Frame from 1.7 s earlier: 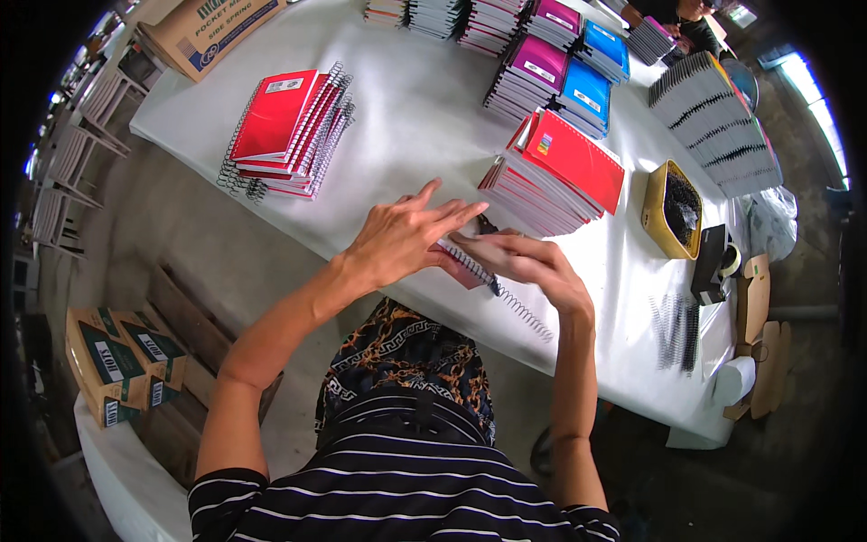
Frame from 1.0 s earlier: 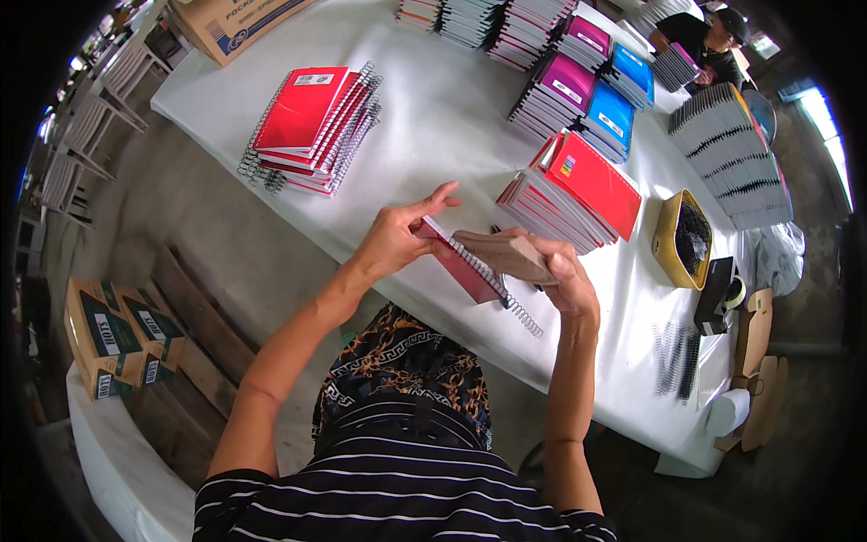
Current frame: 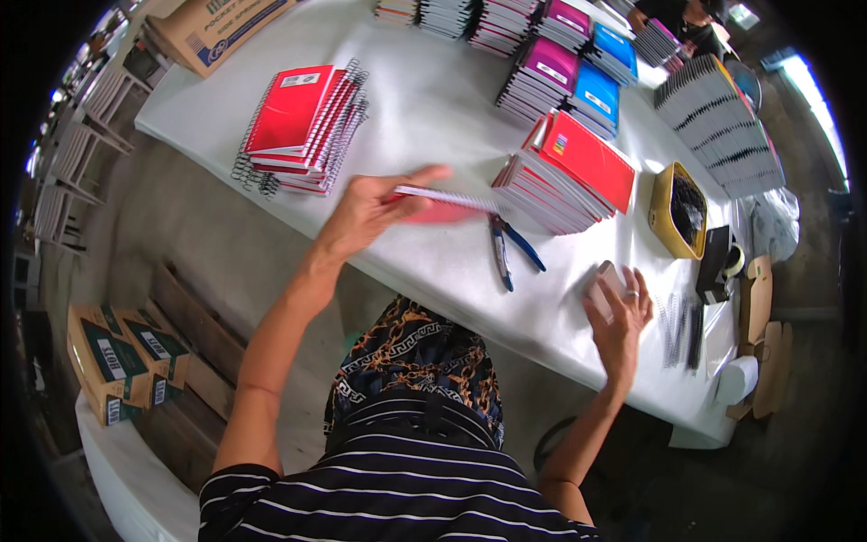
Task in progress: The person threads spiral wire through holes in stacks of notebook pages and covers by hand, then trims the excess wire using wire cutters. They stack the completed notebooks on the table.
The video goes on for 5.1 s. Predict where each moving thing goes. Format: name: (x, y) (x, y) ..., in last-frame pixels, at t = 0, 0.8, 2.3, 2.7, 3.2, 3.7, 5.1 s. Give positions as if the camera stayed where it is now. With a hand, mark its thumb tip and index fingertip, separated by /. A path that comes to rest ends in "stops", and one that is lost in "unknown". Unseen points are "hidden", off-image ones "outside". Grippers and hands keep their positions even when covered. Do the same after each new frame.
red spiral notebook: (436, 205) (427, 207) (299, 132) (294, 133) (342, 177) (337, 160) (320, 151)
stack of red spiral notebooks: (301, 129) (301, 129) (301, 129) (304, 130) (354, 174) (367, 161) (368, 171)
blue-handled wire cutters: (511, 247) (457, 271) (504, 232) stops
left hand: (434, 215)/(441, 181) (422, 245)/(438, 196) (277, 75)/(303, 96) (282, 98)/(305, 116) (361, 118)/(370, 142) (387, 97)/(407, 131) (422, 161)/(409, 125)
right hand: (576, 301)/(590, 274) (448, 283)/(448, 257) (358, 111)/(372, 91) (381, 116)/(349, 113) (391, 186)/(421, 187) (310, 200)/(339, 145) (493, 242)/(504, 219)

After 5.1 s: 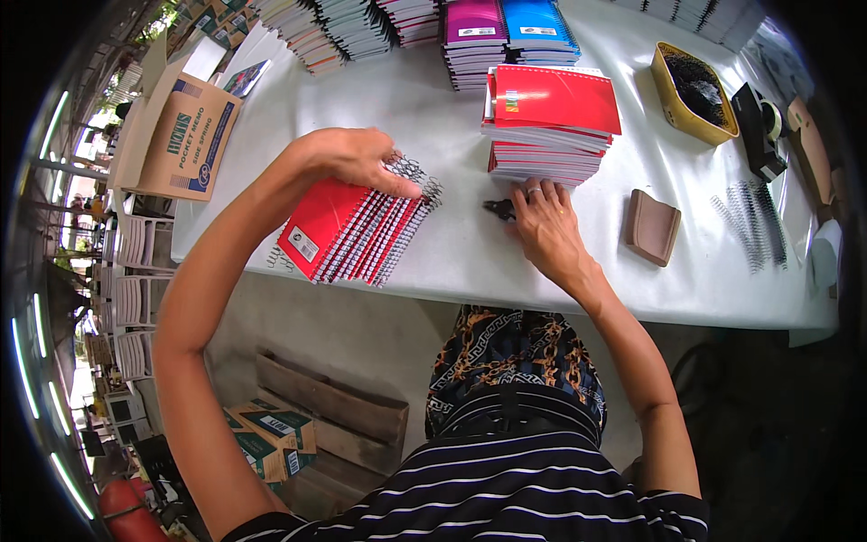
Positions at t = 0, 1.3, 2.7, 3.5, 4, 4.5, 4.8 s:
blue-handled wire cutters: (515, 211) (396, 214) (403, 216) (402, 220) (411, 221) (420, 222) (419, 228)
left hand: (406, 186)/(385, 156) (389, 167)/(417, 119) (390, 174)/(422, 143) (397, 181)/(432, 145) (401, 184)/(434, 151) (407, 190)/(441, 160) (405, 190)/(441, 162)
right hand: (519, 221)/(519, 194) (416, 176)/(369, 245) (427, 191)/(391, 255) (424, 196)/(386, 258) (433, 195)/(395, 255) (437, 195)/(410, 254) (443, 203)/(407, 261)

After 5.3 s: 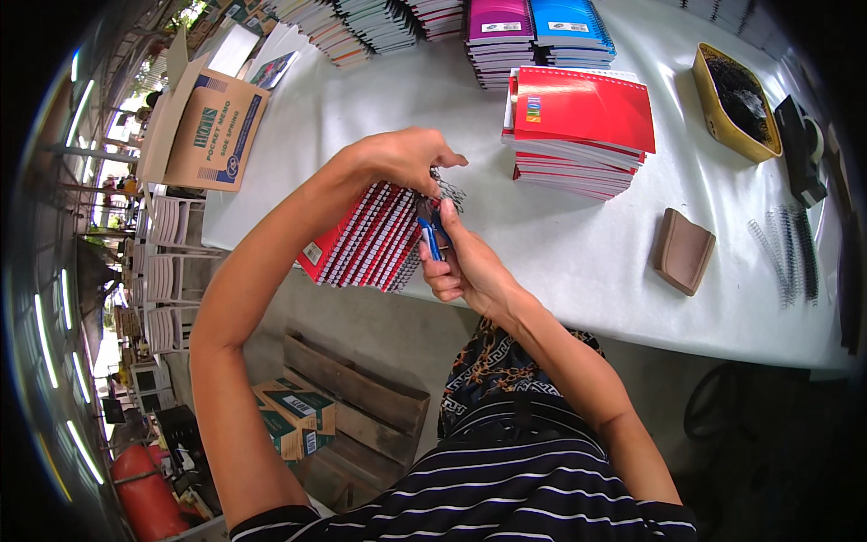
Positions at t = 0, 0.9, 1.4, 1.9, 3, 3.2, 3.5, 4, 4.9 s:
red spiral notebook: (332, 225) (328, 223) (331, 217) (330, 214) (325, 205) stops
blue-handled wire cutters: (432, 233) (442, 245) (450, 255) (448, 252) (450, 242) (457, 254) (459, 248) (462, 246) (458, 257)
left hand: (425, 190)/(462, 160) (437, 201)/(464, 183) (440, 206)/(459, 187) (447, 212)/(464, 196) (439, 200)/(456, 180) (443, 199)/(458, 182) stops
right hand: (454, 202)/(424, 260) (468, 208)/(429, 260) (474, 224)/(434, 276) (472, 223)/(437, 276) (467, 213)/(444, 266) (476, 216)/(442, 268) (479, 211)/(443, 263) (482, 209)/(446, 259) (475, 219)/(443, 271)

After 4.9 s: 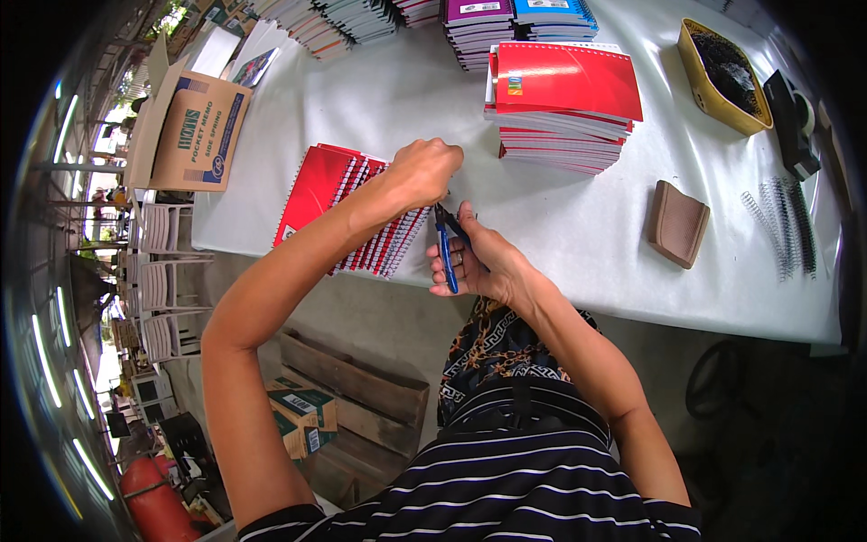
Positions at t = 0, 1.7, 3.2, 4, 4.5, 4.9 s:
red spiral notebook: (310, 196) (313, 198) (313, 198) (313, 184) (322, 178) (322, 178)
stack of red spiral notebooks: (352, 214) (353, 204) (353, 204) (352, 193) stops
blue-handled wire cutters: (448, 238) (582, 207) (556, 204) (531, 234) (531, 234) (477, 211)
left hand: (432, 177)/(449, 164) (316, 297)/(268, 291) (383, 229)/(318, 227) (425, 208)/(339, 228) (430, 211)/(348, 231) (430, 206)/(351, 228)
right hand: (464, 199)/(435, 254) (471, 212)/(492, 209) (561, 226)/(565, 177) (402, 118)/(411, 141) (545, 258)/(520, 208) (494, 226)/(466, 201)

